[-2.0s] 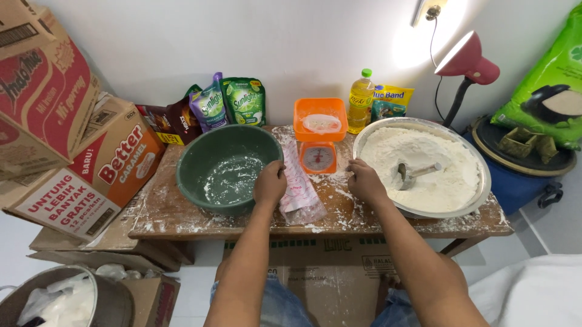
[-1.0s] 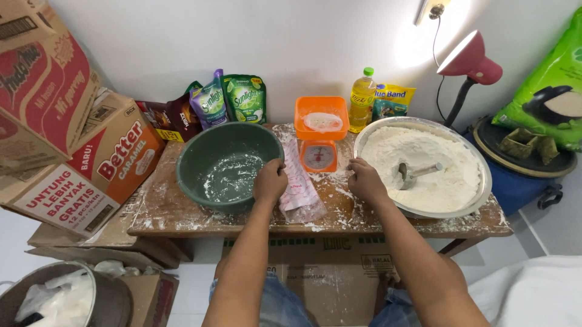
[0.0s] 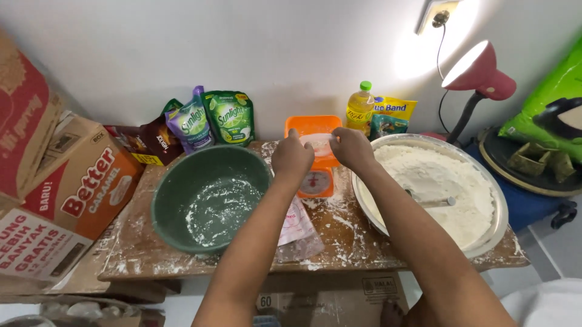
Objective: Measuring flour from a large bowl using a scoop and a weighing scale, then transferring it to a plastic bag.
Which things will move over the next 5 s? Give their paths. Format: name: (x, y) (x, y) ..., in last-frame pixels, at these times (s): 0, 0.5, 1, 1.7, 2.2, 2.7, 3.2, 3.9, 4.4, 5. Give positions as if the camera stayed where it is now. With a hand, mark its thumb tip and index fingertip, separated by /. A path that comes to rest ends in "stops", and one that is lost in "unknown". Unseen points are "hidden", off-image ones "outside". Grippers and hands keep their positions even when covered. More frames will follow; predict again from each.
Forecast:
small clear plastic bag of flour: (317, 143) (351, 119) (387, 166) (375, 180) (378, 182) stops
metal flour scoop: (421, 202) (421, 202) (421, 202) (421, 202) (421, 202) (421, 202) (424, 203) (427, 203) (430, 204) (444, 202)
left hand: (308, 146)/(298, 139) (339, 121)/(334, 122) (378, 163)/(375, 161) (363, 173)/(364, 175) (366, 175)/(365, 174) (363, 174)/(364, 174) (368, 175)/(367, 175) stops
right hand: (334, 137)/(332, 133) (366, 103)/(363, 105) (393, 149)/(389, 143) (382, 177)/(388, 172) (393, 171)/(392, 170) (449, 191)/(461, 204) (431, 199)/(429, 204) (449, 200)/(442, 205) (453, 201)/(447, 207) (469, 201)/(459, 204)

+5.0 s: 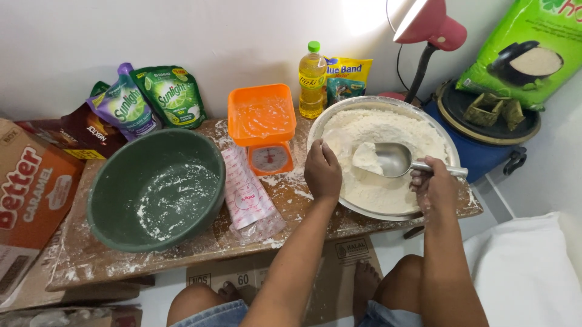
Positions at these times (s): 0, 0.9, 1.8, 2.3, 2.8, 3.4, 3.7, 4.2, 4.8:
small clear plastic bag of flour: (336, 150) (338, 143) (336, 148) (335, 140) (334, 140) (344, 144) (345, 138) stops
metal flour scoop: (402, 162) (362, 128) (375, 171) stops
left hand: (323, 145)/(322, 141) (328, 145)/(329, 142) (326, 144)/(325, 140) (325, 143)/(322, 140) (322, 133)/(317, 129) (332, 153)/(332, 157) (329, 140)/(331, 145) (327, 135)/(324, 135) (328, 130)/(325, 127)
right hand: (425, 158)/(417, 162) (363, 113)/(372, 136) (383, 150)/(417, 141) (341, 135)/(340, 125) (338, 132)/(341, 128) (350, 124)/(353, 123) (351, 126)/(356, 129) (355, 132)/(358, 130) (363, 121)/(365, 124)

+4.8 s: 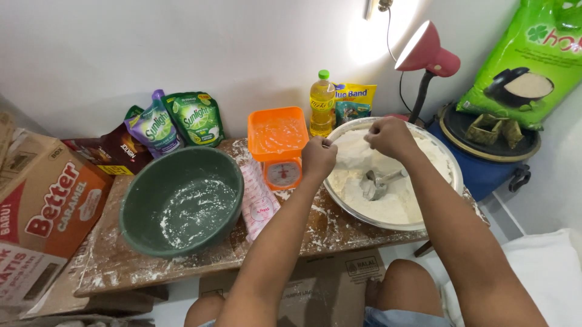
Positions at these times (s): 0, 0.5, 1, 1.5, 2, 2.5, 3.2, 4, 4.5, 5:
small clear plastic bag of flour: (352, 153) (354, 153) (355, 152) (335, 97) (272, 103) (275, 127) stops
left hand: (334, 147)/(332, 145) (337, 147)/(336, 146) (335, 145)/(336, 145) (313, 82)/(314, 81) (252, 102)/(253, 98) (258, 133)/(259, 128) (247, 165)/(244, 156) (244, 163)/(243, 161) (241, 163)/(242, 161) (237, 162)/(239, 161)
right hand: (367, 138)/(368, 142) (374, 138)/(372, 142) (371, 140)/(371, 143) (353, 72)/(355, 75) (287, 92)/(289, 89) (291, 125)/(295, 121) (317, 135)/(320, 128) (308, 160)/(308, 157) stops

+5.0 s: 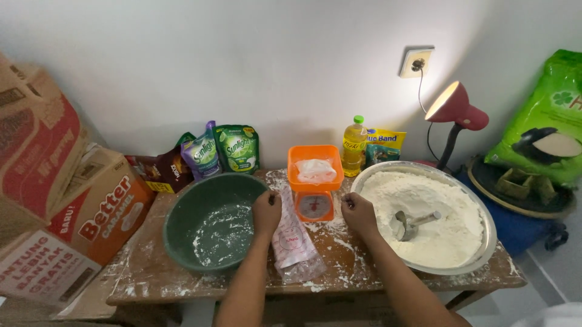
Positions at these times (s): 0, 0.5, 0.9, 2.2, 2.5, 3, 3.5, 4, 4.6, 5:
small clear plastic bag of flour: (316, 170) (316, 170) (316, 170) (316, 170) (312, 170) (317, 155) (366, 176) (379, 200) (374, 209) (373, 207)
left hand: (278, 195)/(279, 195) (278, 195)/(279, 196) (278, 195)/(280, 195) (283, 182)/(278, 177) (303, 178)/(296, 172) (301, 147)/(302, 153) (350, 172)/(348, 175) (366, 196)/(366, 199) (362, 202)/(361, 200) (362, 196)/(360, 196)
right hand: (342, 202)/(342, 199) (342, 202)/(341, 199) (342, 202)/(342, 200) (340, 179)/(348, 167) (324, 173)/(328, 165) (328, 145)/(327, 142) (376, 156)/(373, 155) (379, 185)/(377, 180) (389, 207)/(386, 206) (413, 234)/(419, 244)

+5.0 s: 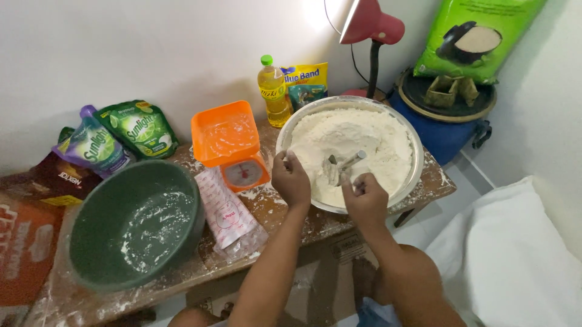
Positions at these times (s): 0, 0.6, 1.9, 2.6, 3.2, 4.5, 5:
metal flour scoop: (340, 168) (349, 167) (366, 161) (345, 152) (324, 152) (316, 158) (346, 160)
left hand: (289, 154)/(288, 153) (296, 165)/(285, 159) (296, 160)/(295, 160) (304, 166)/(306, 161) (301, 165)/(304, 159) (294, 163)/(296, 159) (292, 163)/(294, 160)
right hand: (346, 180)/(355, 188) (362, 156)/(365, 163) (399, 150)/(394, 156) (376, 136)/(371, 146) (338, 141)/(340, 146) (344, 146)/(343, 148) (381, 131)/(381, 136)

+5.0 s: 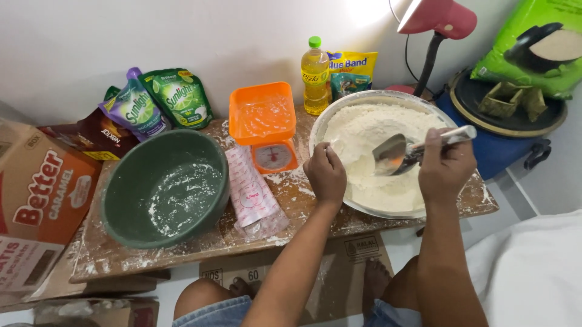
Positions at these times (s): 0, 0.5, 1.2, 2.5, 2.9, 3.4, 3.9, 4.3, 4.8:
small clear plastic bag of flour: (339, 149) (343, 150) (341, 150) (346, 147) (348, 152) (349, 142) (353, 135) stops
metal flour scoop: (405, 153) (387, 154) stops
left hand: (329, 150)/(331, 147) (331, 147)/(330, 145) (335, 161)/(328, 144) (337, 146)/(335, 143) (348, 163)/(335, 150) (330, 142)/(330, 139) (337, 129)/(329, 121) (334, 126)/(333, 123) (332, 123)/(331, 120)
right hand: (434, 130)/(433, 135) (390, 144)/(394, 145) (396, 139)/(419, 128) (351, 139)/(352, 124) (355, 136)/(355, 133) (363, 131)/(364, 133) (368, 120)/(370, 122) stops

